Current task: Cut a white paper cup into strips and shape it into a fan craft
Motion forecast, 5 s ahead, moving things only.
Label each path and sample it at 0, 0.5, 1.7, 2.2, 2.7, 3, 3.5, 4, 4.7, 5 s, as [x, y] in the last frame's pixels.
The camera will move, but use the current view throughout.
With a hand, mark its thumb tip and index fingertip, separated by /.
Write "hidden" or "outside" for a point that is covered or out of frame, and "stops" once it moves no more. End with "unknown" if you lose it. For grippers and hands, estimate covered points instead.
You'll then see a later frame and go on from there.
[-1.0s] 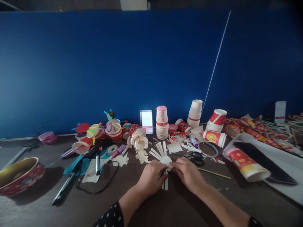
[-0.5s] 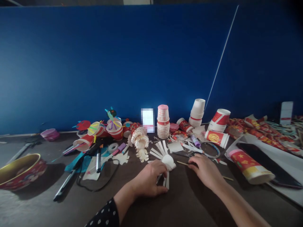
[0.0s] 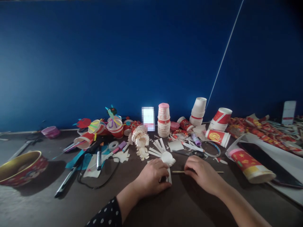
thin wooden stick: [198, 172] [194, 175] [189, 176] [188, 175] [190, 177] [190, 177] [189, 175] [190, 177] [193, 179] [193, 177]
left hand: [171, 185]/[168, 180] [172, 181]/[169, 182] [169, 182]/[171, 184] [168, 181]/[170, 184] [168, 180]/[168, 183] [168, 179]/[168, 182] [167, 178]/[168, 181] [167, 180]/[169, 182] [169, 179]/[172, 180] [172, 181]/[172, 182]
right hand: [187, 169]/[187, 174] [183, 175]/[185, 181] [174, 179]/[174, 184] [173, 181]/[173, 184] [174, 180]/[174, 183] [174, 178]/[174, 183] [174, 178]/[174, 182] [174, 176]/[173, 181] [177, 176]/[173, 182] [177, 174]/[173, 181]

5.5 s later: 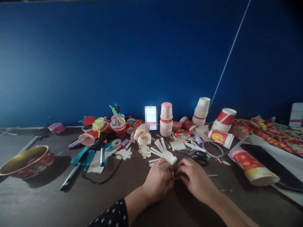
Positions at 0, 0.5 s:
right hand: [181, 174]/[177, 178] [178, 177]/[178, 185]

